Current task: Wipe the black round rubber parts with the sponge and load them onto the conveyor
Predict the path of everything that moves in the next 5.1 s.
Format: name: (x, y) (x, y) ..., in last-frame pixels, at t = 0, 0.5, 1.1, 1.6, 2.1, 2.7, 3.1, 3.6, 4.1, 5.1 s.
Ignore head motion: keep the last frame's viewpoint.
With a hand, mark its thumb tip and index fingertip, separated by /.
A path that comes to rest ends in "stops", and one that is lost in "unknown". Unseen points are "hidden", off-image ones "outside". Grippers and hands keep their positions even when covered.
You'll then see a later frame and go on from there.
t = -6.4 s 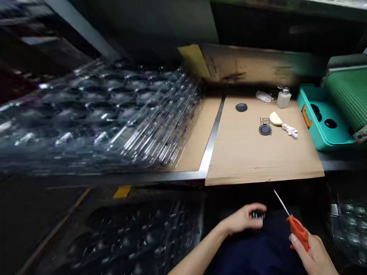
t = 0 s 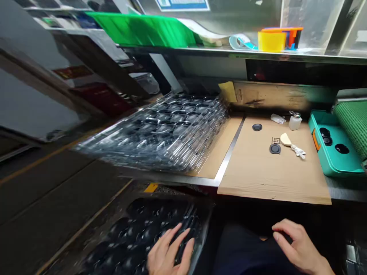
black round rubber part: (275, 149) (275, 149) (271, 139) (269, 140) (267, 140) (270, 133) (267, 141) (271, 138) (263, 133) (271, 143)
cream half-round sponge: (286, 140) (284, 134) (285, 127) (267, 137) (271, 136) (270, 136) (269, 132) (280, 128) (272, 128) (272, 128)
left hand: (188, 243)/(189, 231) (272, 172)/(279, 166) (269, 135)/(267, 137) (266, 133)/(272, 131) (268, 133)/(272, 130) (267, 131)/(271, 130) (269, 132)/(272, 132) (268, 132)/(271, 132) (258, 128)/(263, 126) (272, 134)/(276, 142)
right hand: (275, 234)/(270, 232) (283, 139)/(287, 134) (285, 132)/(286, 127) (269, 139)/(273, 133) (273, 136)/(277, 132) (272, 137)/(272, 137) (274, 136)/(274, 134) (282, 132)/(284, 131) (291, 142)/(295, 141) (276, 141)/(276, 143)

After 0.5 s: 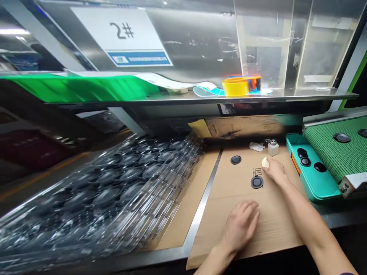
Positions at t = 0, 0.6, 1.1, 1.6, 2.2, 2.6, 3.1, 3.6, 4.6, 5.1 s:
black round rubber part: (257, 182) (253, 172) (251, 173) (248, 175) (250, 166) (249, 176) (252, 171) (243, 168) (253, 177) (255, 180)
cream half-round sponge: (265, 163) (264, 158) (248, 172) (252, 170) (250, 172) (248, 168) (258, 162) (250, 165) stops
left hand: (257, 216)/(263, 206) (251, 167)/(248, 169) (247, 166)/(252, 163) (248, 166)/(252, 162) (247, 164)/(252, 162) (249, 165)/(253, 164) (248, 164)/(252, 164) (238, 163)/(243, 160) (253, 166)/(258, 174) (254, 166)/(260, 179)
right hand: (265, 167)/(269, 161) (266, 162)/(266, 156) (252, 172)/(255, 163) (255, 168)/(259, 161) (253, 170)/(254, 169) (255, 168)/(256, 164) (263, 162)/(265, 159) (274, 170)/(278, 168) (258, 173)/(259, 175) (259, 173)/(261, 178)

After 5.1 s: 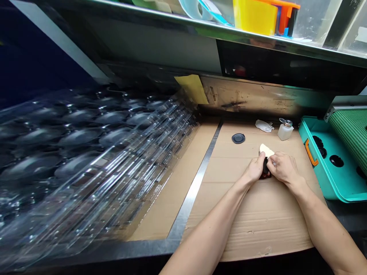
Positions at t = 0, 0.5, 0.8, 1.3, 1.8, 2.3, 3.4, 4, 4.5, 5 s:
black round rubber part: (265, 167) (266, 166) (266, 167) (267, 166) (250, 156) (251, 151) (242, 168) (234, 173) (227, 176) (227, 176)
black round rubber part: hidden hidden hidden hidden hidden hidden (362, 133) (355, 135) (286, 148) (259, 154)
cream half-round sponge: (265, 150) (265, 150) (265, 150) (265, 150) (265, 150) (268, 151) (279, 148) hidden hidden (276, 147)
left hand: (266, 151)/(270, 167) (266, 151)/(270, 168) (266, 151)/(270, 169) (268, 152)/(272, 169) (245, 149)/(258, 149) (244, 140)/(256, 146) (245, 158)/(241, 167) outside/(358, 127) (295, 144)/(289, 139) (261, 150)/(263, 147)
right hand: (270, 160)/(272, 165) (270, 159)/(271, 165) (270, 159)/(273, 165) (270, 160)/(272, 165) (285, 156)/(285, 158) (271, 158)/(270, 153) (274, 156)/(276, 153) unknown

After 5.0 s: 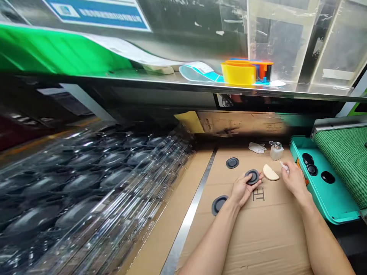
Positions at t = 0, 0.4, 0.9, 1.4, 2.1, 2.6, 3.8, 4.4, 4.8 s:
black round rubber part: (252, 177) (259, 181) (258, 177) (258, 180) (259, 180) (256, 179) (259, 180) (258, 179) (255, 179)
white cloth rag: (285, 167) (274, 146) (267, 160) (261, 183) (259, 183) (250, 190) (265, 182) (260, 183) (261, 186)
left hand: (253, 174)/(255, 171) (255, 174)/(261, 170) (251, 170)/(257, 168) (253, 170)/(258, 172) (255, 170)/(260, 173) (252, 172)/(258, 172) (255, 170)/(263, 173) (253, 170)/(260, 172) (250, 171)/(257, 173)
right hand: (285, 169)/(282, 166) (282, 145)/(279, 144) (272, 157)/(272, 156) (264, 180)/(263, 180) (265, 182)/(261, 181) (256, 188)/(253, 187) (265, 178)/(263, 178) (260, 179)/(257, 179) (261, 184)/(258, 183)

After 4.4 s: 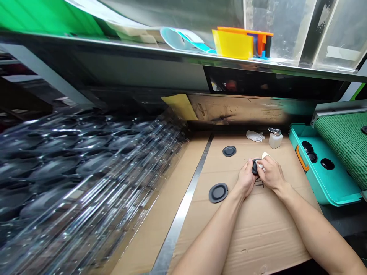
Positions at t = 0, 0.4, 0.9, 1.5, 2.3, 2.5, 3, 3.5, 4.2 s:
black round rubber part: (256, 167) (254, 166) (254, 168) (248, 163) (249, 172) (249, 170) (254, 165) (254, 163) (251, 168)
cream half-round sponge: (265, 155) (265, 155) (265, 155) (264, 154) (252, 164) (253, 165) (267, 154) (254, 172) (255, 165)
white cloth rag: (260, 166) (261, 169) (273, 162) (289, 173) stops
left hand: (252, 157)/(259, 158) (248, 158)/(255, 160) (248, 158)/(255, 160) (244, 157)/(249, 155) (249, 158)/(257, 159) stops
right hand: (259, 166)/(256, 166) (261, 171)/(257, 170) (271, 161)/(269, 161) (269, 162)/(265, 154) (254, 166)/(260, 153) (256, 165)/(264, 152) (268, 155)/(269, 150) (257, 169)/(255, 167) (258, 163)/(259, 161)

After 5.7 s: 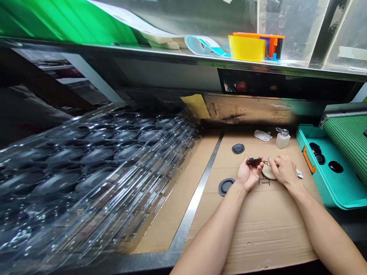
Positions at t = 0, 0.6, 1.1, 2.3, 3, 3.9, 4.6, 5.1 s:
black round rubber part: (254, 161) (256, 161) (263, 165) (265, 171) (267, 171) hidden (264, 172) (266, 173)
small thin metal tool: hidden hidden (275, 156) hidden hidden (275, 158) (266, 163) (266, 163)
left hand: (249, 156)/(262, 155) (249, 152)/(263, 152) (256, 153)/(266, 158) (263, 158)/(270, 175) (265, 159)/(269, 175) unknown
right hand: (272, 160)/(273, 165) (288, 165)/(290, 162) (277, 157)/(273, 156) (268, 165)/(266, 166) (269, 166)/(270, 169) (273, 160)/(271, 161) (269, 166)/(267, 167) (269, 168)/(269, 170)

